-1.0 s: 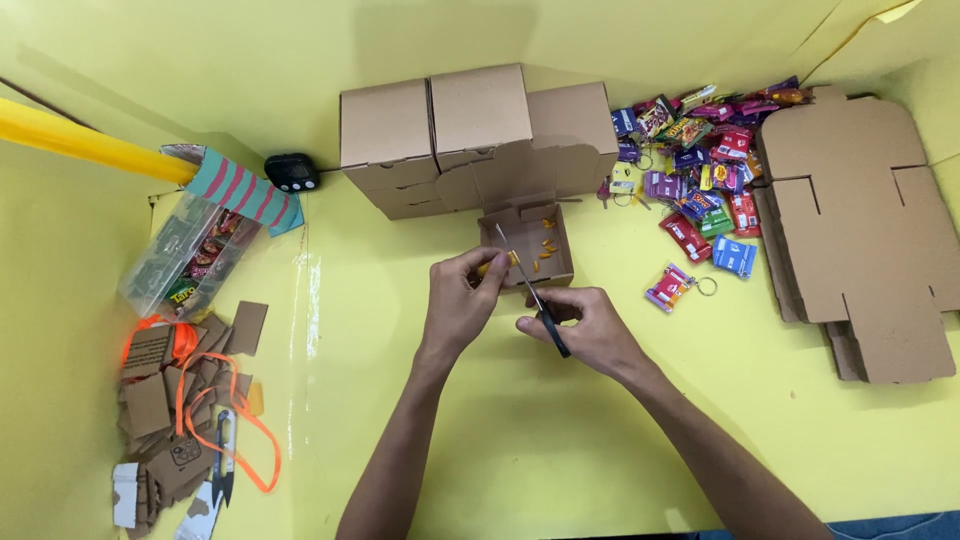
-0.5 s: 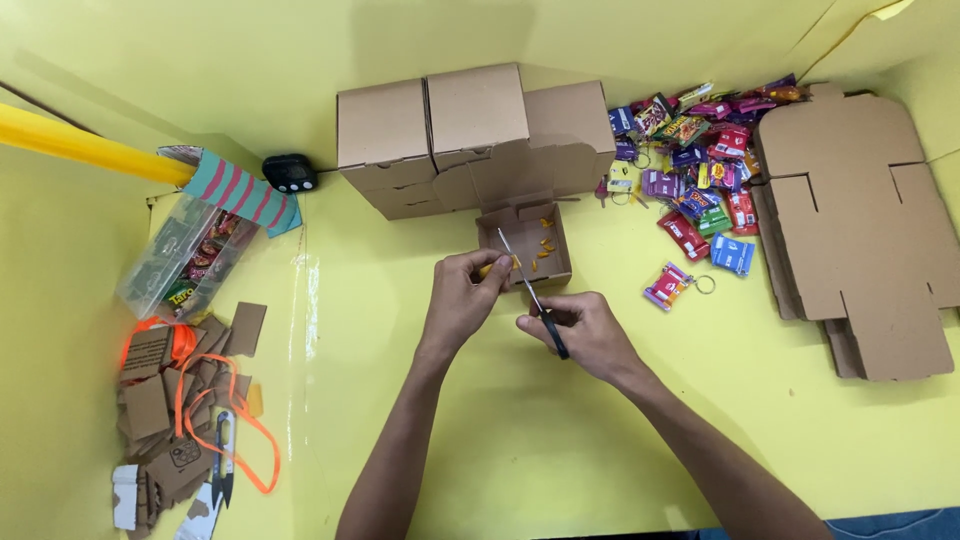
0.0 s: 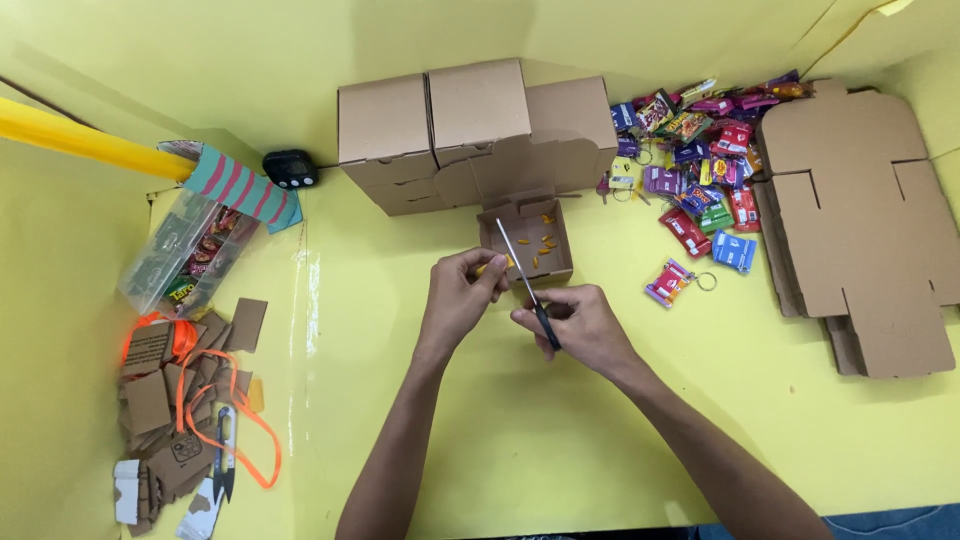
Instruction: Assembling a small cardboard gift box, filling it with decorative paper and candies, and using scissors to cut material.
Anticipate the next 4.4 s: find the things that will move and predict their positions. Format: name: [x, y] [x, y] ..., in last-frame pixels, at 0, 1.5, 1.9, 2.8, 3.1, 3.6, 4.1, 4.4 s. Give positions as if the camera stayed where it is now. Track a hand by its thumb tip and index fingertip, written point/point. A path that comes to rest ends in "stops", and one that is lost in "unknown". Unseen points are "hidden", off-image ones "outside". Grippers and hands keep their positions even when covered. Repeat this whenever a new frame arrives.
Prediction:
black-handled scissors: [533, 297] [398, 293] stops
orange strip: [495, 266] [375, 278] [373, 275] [370, 266] stops
left hand: [500, 263]/[512, 266] [390, 275]/[378, 256] [406, 255]/[395, 238] [445, 230]/[452, 224] [436, 239]/[457, 226] [434, 247]/[469, 237] stops
right hand: [516, 319]/[522, 321] [557, 221]/[550, 211] [547, 222]/[540, 213] [528, 254]/[511, 252] [515, 250]/[511, 253] [529, 317]/[524, 324] [534, 248]/[528, 245] [529, 248]/[523, 255]

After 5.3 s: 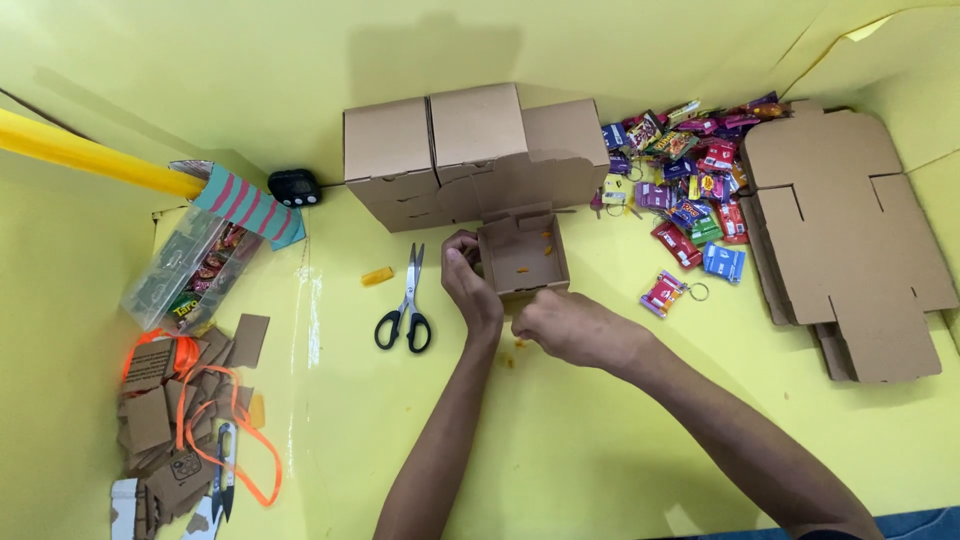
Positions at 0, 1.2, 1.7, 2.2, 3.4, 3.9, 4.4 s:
left hand: [444, 252]/[475, 248] [467, 243]/[477, 244] [466, 244]/[477, 246] [466, 244]/[475, 247] [458, 244]/[476, 249] [446, 248]/[470, 243] [468, 246]/[482, 252]
right hand: [525, 338]/[532, 342] [557, 245]/[549, 256] [526, 251]/[522, 263] [527, 246]/[522, 258] [508, 253]/[511, 256] [541, 231]/[543, 230] [564, 217]/[559, 216]

